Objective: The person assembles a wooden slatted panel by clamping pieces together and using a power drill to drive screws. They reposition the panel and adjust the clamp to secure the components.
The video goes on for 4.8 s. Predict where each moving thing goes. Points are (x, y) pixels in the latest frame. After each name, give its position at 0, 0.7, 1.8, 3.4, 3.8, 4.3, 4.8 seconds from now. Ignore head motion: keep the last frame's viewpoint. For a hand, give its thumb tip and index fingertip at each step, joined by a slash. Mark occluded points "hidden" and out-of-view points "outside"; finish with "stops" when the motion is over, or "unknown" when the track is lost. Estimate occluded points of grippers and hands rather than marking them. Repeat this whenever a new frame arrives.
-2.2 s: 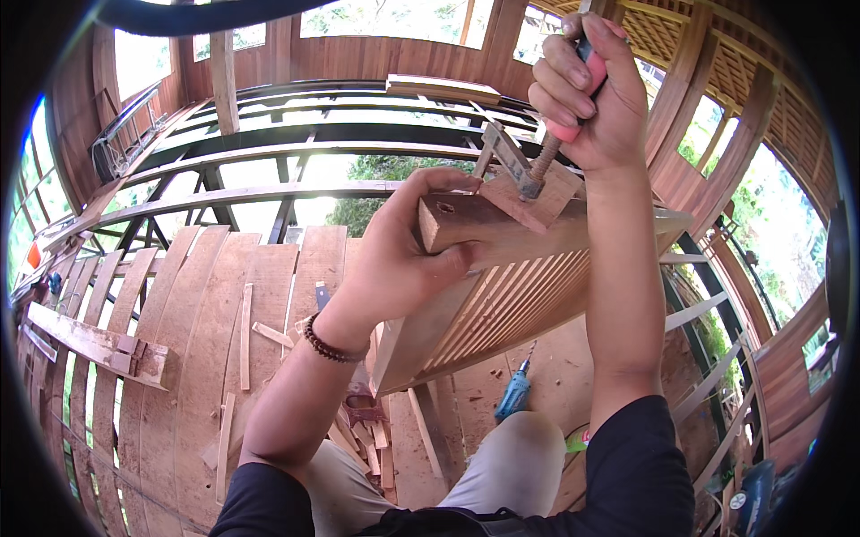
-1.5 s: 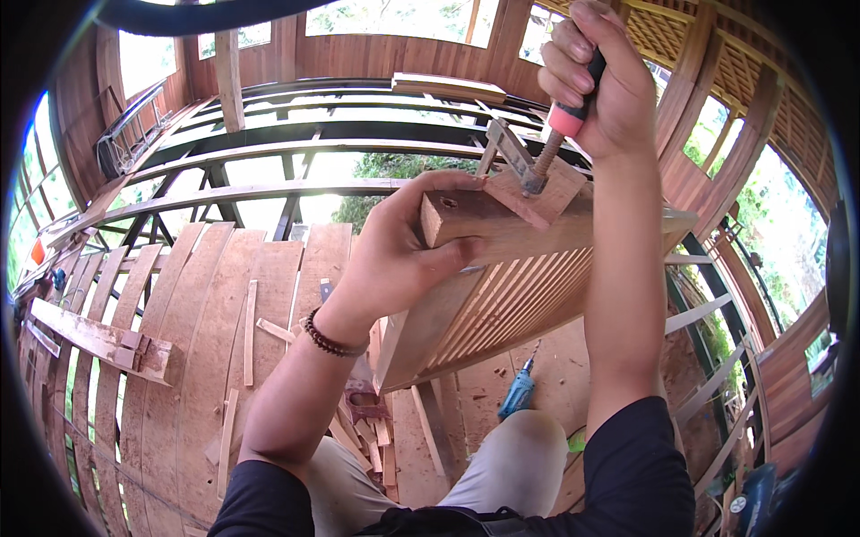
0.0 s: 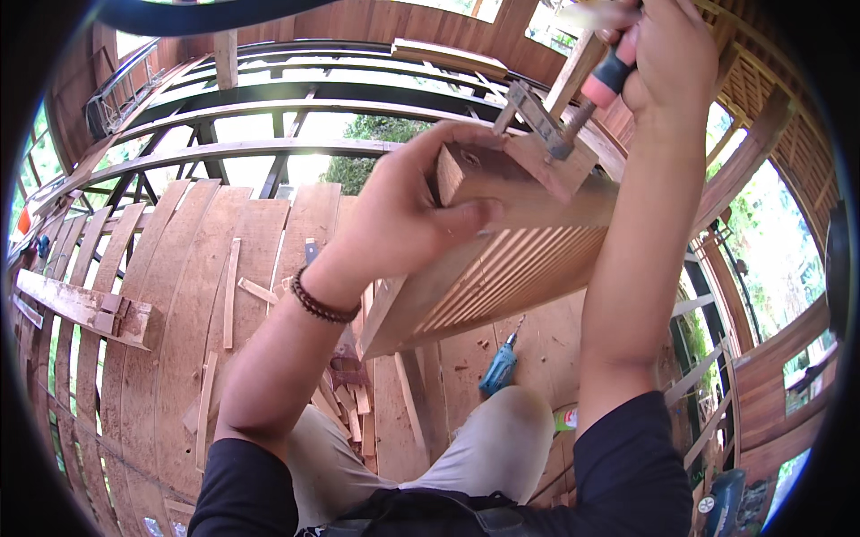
wooden slatted panel: (511, 266) (520, 266) (546, 253) (524, 268) (533, 271) (524, 269) (523, 260)
metal F-clamp with pink and black handle: (562, 142) (559, 137) (527, 125) (555, 144) (570, 146) (561, 142) (561, 135)
small reddish wooden block: (556, 166) (558, 163) (535, 157) (558, 172) (568, 173) (565, 169) (562, 163)
left hand: (494, 206)/(490, 140) (497, 210)/(491, 140) (458, 202)/(453, 143) (484, 212)/(472, 151) (494, 223)/(484, 154) (494, 216)/(486, 153) (500, 210)/(486, 155)

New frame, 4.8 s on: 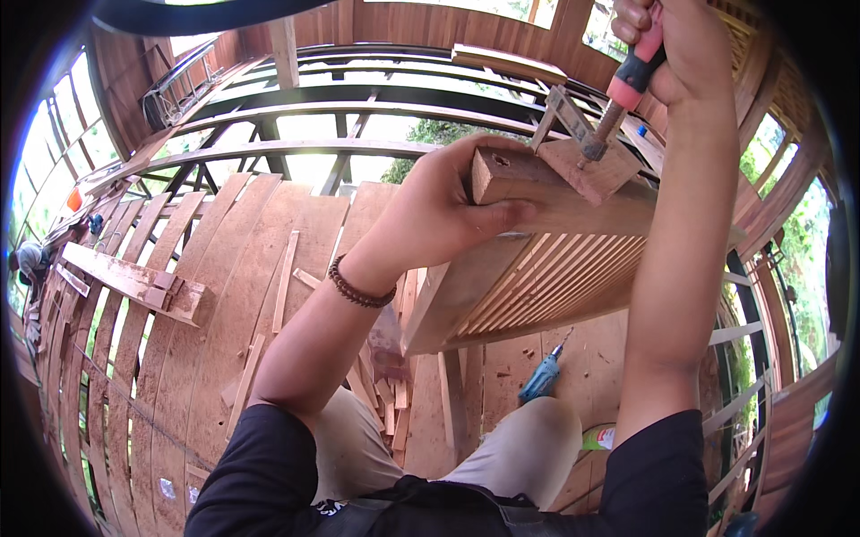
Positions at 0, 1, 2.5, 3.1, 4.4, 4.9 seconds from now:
wooden slatted panel: (554, 264) (523, 262) (545, 263) (549, 263) (534, 247) (625, 228)
metal F-clamp with pink and black handle: (594, 142) (597, 142) (583, 136) (579, 127) hidden (471, 167)
small reddish wooden block: (594, 170) (584, 170) (584, 168) (585, 159) hidden (533, 186)
teal power drill: (542, 377) (542, 377) (542, 377) (542, 377) (555, 368) (690, 383)
left hand: (533, 214)/(523, 161) (518, 215)/(502, 177) (497, 194)/(485, 176) (502, 195)/(481, 149) (382, 129)/(368, 94) (444, 221)/(428, 192)
right hand: outside outside outside outside (553, 406)/(555, 398) (656, 455)/(663, 426)

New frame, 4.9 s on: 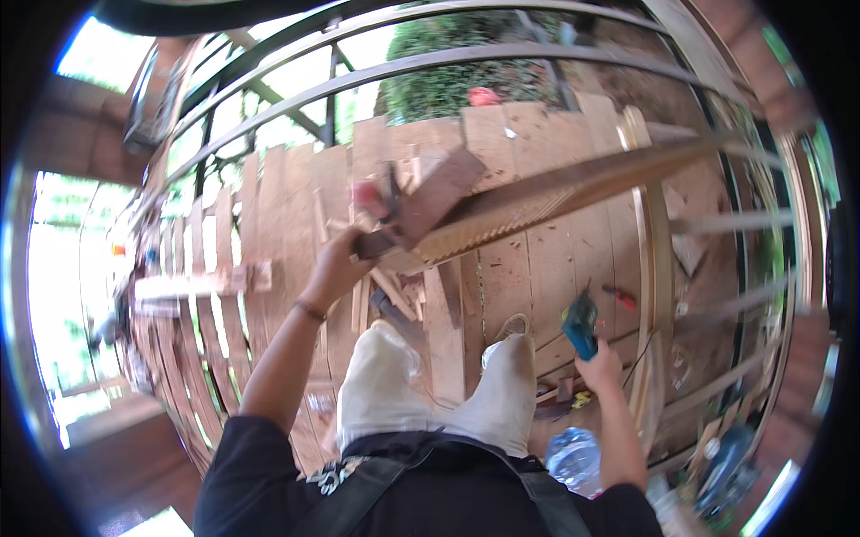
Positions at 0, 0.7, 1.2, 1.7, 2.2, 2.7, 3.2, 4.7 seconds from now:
wooden slatted panel: (524, 204) (554, 202) (529, 203) (530, 196) (521, 185) stops
metal F-clamp with pink and black handle: (387, 204) (456, 231) (456, 252) (464, 262) (459, 254) (461, 252) (462, 253) (468, 261)
small reddish wooden block: (437, 195) (478, 204) (475, 221) (486, 231) (479, 224) (481, 222) (484, 224) (489, 231)
teal power drill: (580, 326) (535, 435) (446, 345) (445, 339) (414, 325) (380, 307) (406, 314) (402, 326)
left hand: (376, 259)/(366, 237) (411, 277)/(407, 254) (411, 294)/(408, 265) (416, 299)/(404, 276) (402, 290)/(400, 273) (408, 291)/(405, 272) (410, 295)/(406, 274) (418, 298)/(407, 275)
right hand: (580, 359)/(594, 335) (550, 497)/(573, 463) (488, 438)/(504, 399) (478, 442)/(498, 389) (447, 430)/(474, 364) (447, 415)/(455, 293) (460, 426)/(475, 312) (441, 439)/(456, 321)

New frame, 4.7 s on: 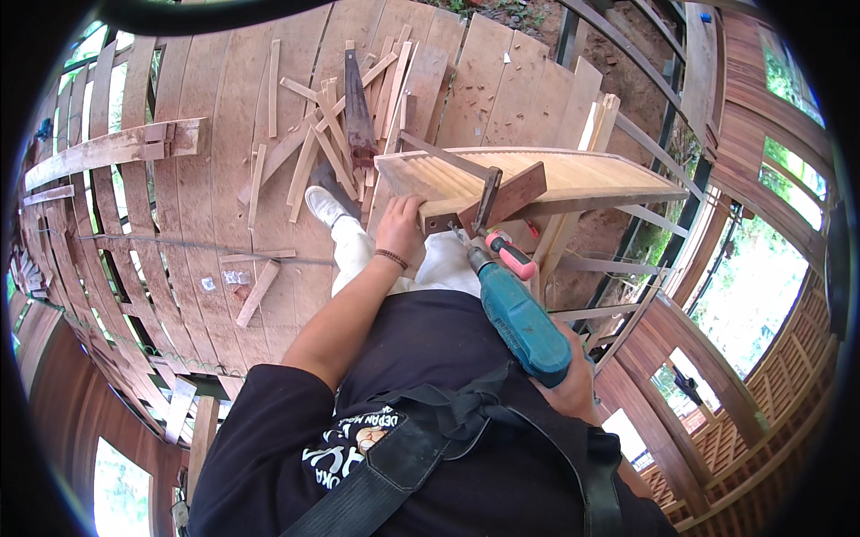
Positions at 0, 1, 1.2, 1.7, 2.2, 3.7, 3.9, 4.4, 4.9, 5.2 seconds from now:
wooden slatted panel: (554, 181) (551, 178) (553, 178) (553, 180) (552, 178) (550, 174) (549, 173) (543, 163) (537, 161) (534, 159)
teal power drill: (521, 317) (523, 316) (523, 316) (518, 324) (516, 325) (516, 313) (515, 311) (513, 305) stops
right hand: (525, 376)/(552, 321) (530, 374)/(552, 313) (528, 377)/(552, 316) (514, 384)/(546, 326) (513, 384)/(544, 326) (517, 375)/(544, 312) (518, 373)/(544, 309) (519, 368)/(542, 303) stops

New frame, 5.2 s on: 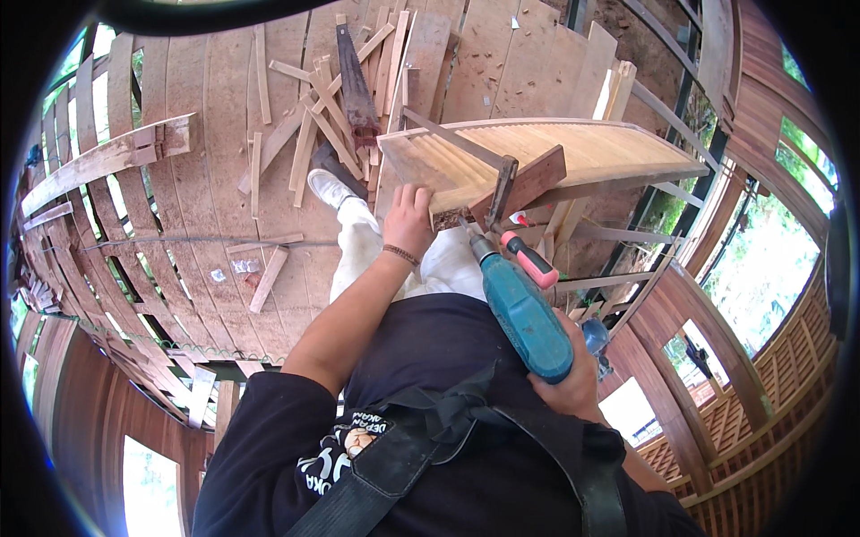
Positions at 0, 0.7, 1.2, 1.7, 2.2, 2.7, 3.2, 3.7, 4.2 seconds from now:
wooden slatted panel: (551, 144) (545, 144) (539, 144) (538, 145) (536, 143) stops
teal power drill: (524, 311) (522, 307) (518, 304) (515, 300) (514, 296) (513, 292) stops
right hand: (531, 375)/(557, 308) (532, 365)/(555, 302) (529, 357)/(552, 296) (528, 352)/(548, 292) (525, 346)/(546, 287) (524, 341)/(546, 284) stops

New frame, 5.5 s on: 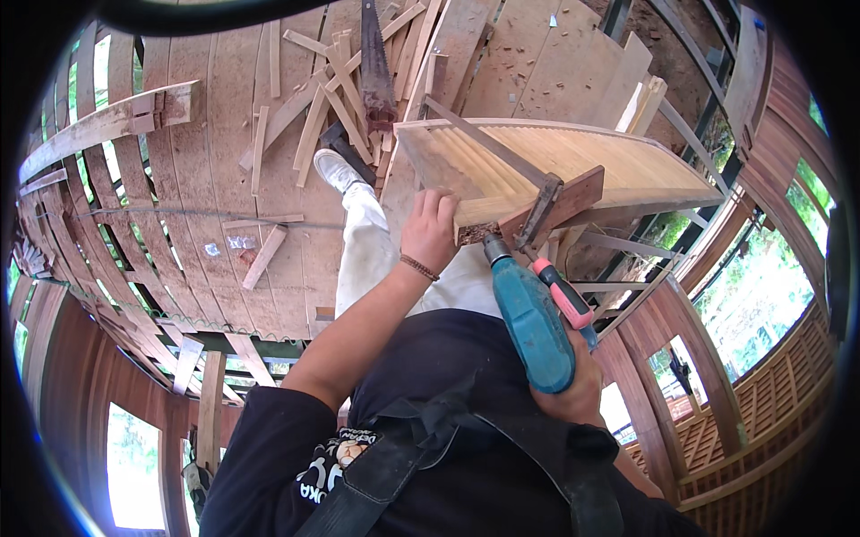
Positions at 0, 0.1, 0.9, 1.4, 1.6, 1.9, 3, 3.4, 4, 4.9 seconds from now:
wooden slatted panel: (559, 161) (558, 161) (557, 153) (556, 151) (556, 150) (559, 150) (536, 178) stops
metal F-clamp with pink and black handle: (540, 212) (540, 212) (541, 206) (542, 205) (542, 204) (542, 199) (547, 179) (549, 175) stops
teal power drill: (531, 320) (531, 320) (530, 308) (531, 306) (531, 304) (533, 301) (539, 292) (550, 290) (558, 294) (561, 301)
right hand: (534, 369)/(562, 318) (534, 371)/(562, 319) (534, 365)/(559, 309) (535, 364)/(560, 306) (537, 361)/(561, 303) (539, 357)/(562, 304) (544, 339)/(563, 296) (559, 342)/(570, 298) (565, 345)/(575, 302) (567, 353)/(583, 309)

